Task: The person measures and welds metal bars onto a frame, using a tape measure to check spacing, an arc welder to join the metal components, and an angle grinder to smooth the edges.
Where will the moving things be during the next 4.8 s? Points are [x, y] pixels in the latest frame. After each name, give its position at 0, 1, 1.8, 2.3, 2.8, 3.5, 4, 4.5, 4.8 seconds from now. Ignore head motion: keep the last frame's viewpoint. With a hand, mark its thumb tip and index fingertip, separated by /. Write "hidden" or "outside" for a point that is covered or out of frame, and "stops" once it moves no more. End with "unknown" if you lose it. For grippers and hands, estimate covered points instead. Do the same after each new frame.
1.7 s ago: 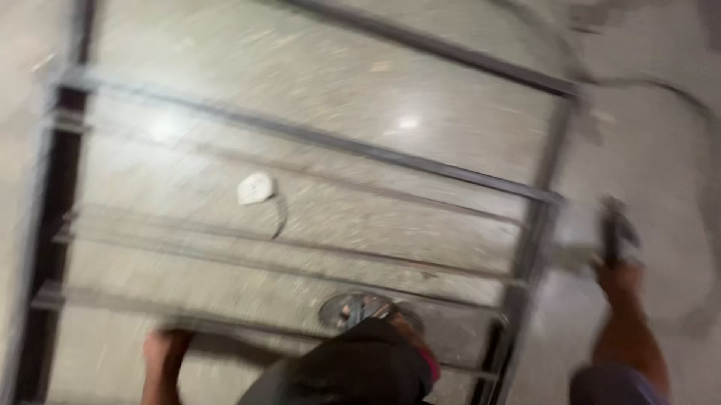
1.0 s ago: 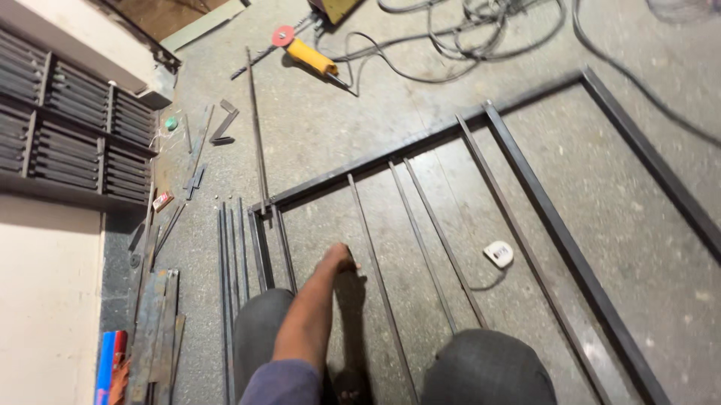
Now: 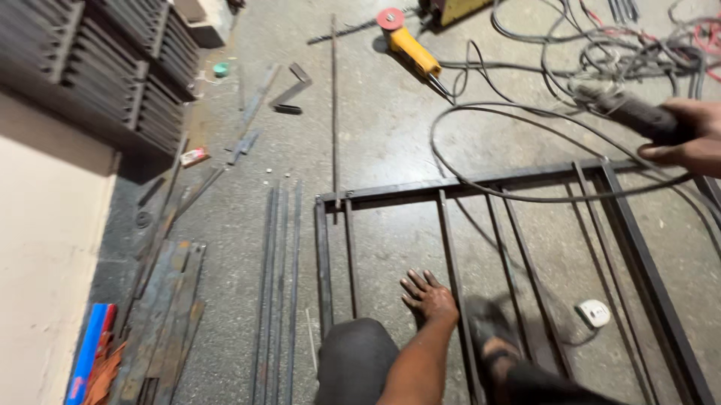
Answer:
black welding electrode holder: [636, 115] outside [524, 128] [543, 144] stops
white and green tape measure: [593, 314] [593, 314] [593, 314] [585, 309] [578, 305] [510, 262] [564, 270] [578, 261] [555, 299]
left hand: [436, 291]/[420, 267] [446, 304]/[415, 266] [444, 264]/[436, 269] [447, 253]/[438, 256] [450, 255]/[448, 259] stops
right hand: [562, 245]/[581, 237] outside [517, 148]/[534, 137] [540, 245]/[545, 231] [566, 311]/[589, 292] [504, 270]/[503, 250] [564, 242]/[542, 258] [574, 218]/[567, 259] [555, 283]/[536, 283]

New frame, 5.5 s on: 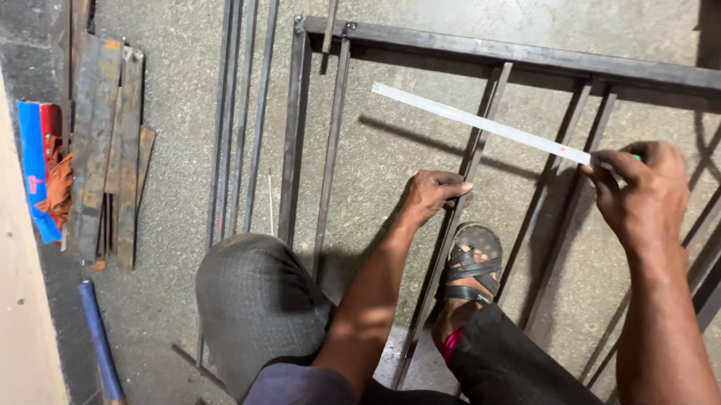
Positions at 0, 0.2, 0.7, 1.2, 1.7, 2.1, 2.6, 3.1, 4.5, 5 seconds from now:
white and green tape measure: [633, 161] [593, 144] [577, 137] [580, 135] [584, 138] [584, 141] [588, 138] [586, 137] [590, 133] [592, 132]
right hand: [588, 171]/[599, 164] [561, 152]/[564, 146] [544, 153]/[546, 144] [547, 150]/[543, 142] [545, 153]/[543, 148] [543, 154]/[543, 146] [546, 153]/[543, 145] stops

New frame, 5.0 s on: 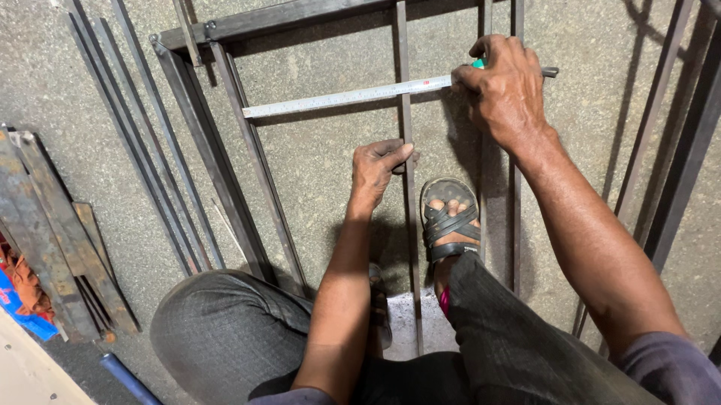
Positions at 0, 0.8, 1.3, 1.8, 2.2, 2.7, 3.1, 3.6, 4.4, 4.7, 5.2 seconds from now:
black welding electrode holder: hidden hidden hidden hidden hidden [587, 75] [530, 126] [514, 138] [509, 141] [517, 153] [499, 157]
white and green tape measure: [480, 66] [571, 72] [559, 93] stops
right hand: [467, 84]/[461, 77] [571, 63]/[584, 45] unknown

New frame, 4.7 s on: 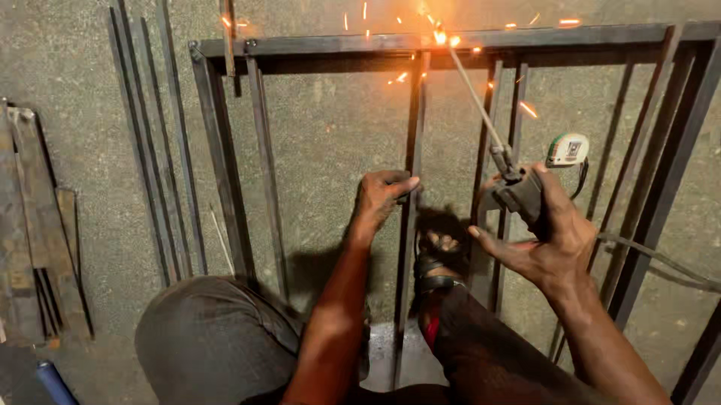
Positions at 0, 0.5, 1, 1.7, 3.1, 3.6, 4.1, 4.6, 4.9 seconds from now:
black welding electrode holder: [523, 196] [502, 198] [497, 194] [505, 192] [542, 163] [581, 109] [563, 134] outside outside
right hand: [472, 226]/[535, 164] [467, 229]/[511, 174] [468, 229]/[510, 170] [470, 223]/[513, 167] [501, 208]/[552, 131] [529, 158]/[574, 97] [521, 164]/[564, 120] [600, 30]/outside [585, 26]/outside

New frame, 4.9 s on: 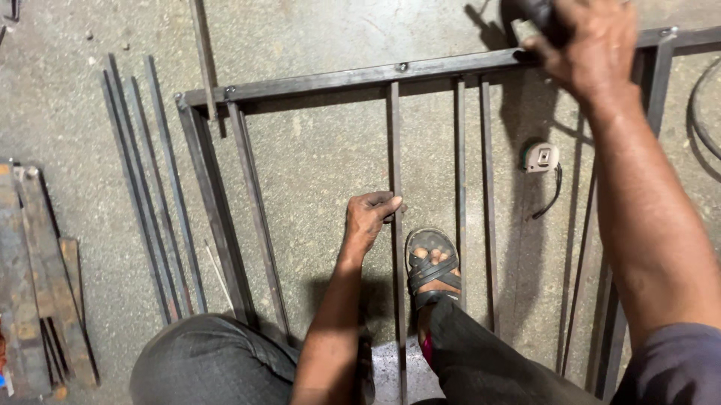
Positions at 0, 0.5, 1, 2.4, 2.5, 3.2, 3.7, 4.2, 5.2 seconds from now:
black welding electrode holder: [536, 13] [539, 30] stops
white and green tape measure: [541, 158] [541, 158] hidden [504, 351] [487, 251] [552, 154] [526, 123] [513, 122] [510, 119]
right hand: [537, 45]/[557, 16] [547, 98]/[570, 72] [514, 146]/[531, 121] [507, 332]/[478, 330] [495, 271]/[472, 270] [530, 170]/[535, 157] [504, 143]/[506, 131] [494, 137]/[493, 132] [489, 133]/[490, 127]

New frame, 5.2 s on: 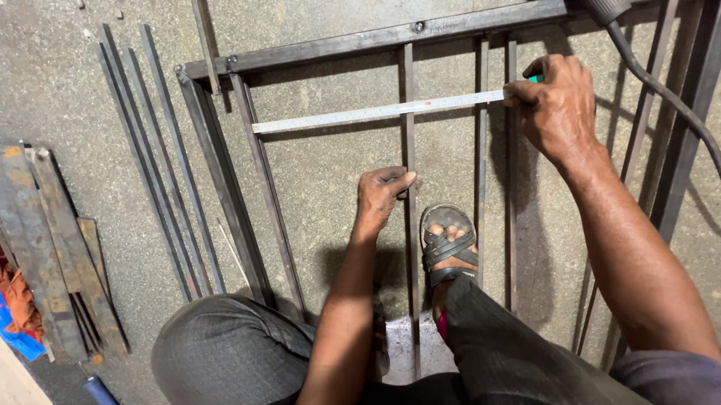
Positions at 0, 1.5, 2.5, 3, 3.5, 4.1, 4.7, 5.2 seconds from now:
black welding electrode holder: [606, 9] [606, 9] outside outside [546, 177] [498, 167] [497, 177] [487, 174]
white and green tape measure: [536, 82] [535, 81] [558, 151] stops
right hand: [511, 98]/[512, 92] [513, 99]/[512, 92] outside [627, 22]/outside [482, 204]/[563, 146] [449, 195]/[511, 133] [458, 200]/[496, 152] [448, 202]/[500, 143]

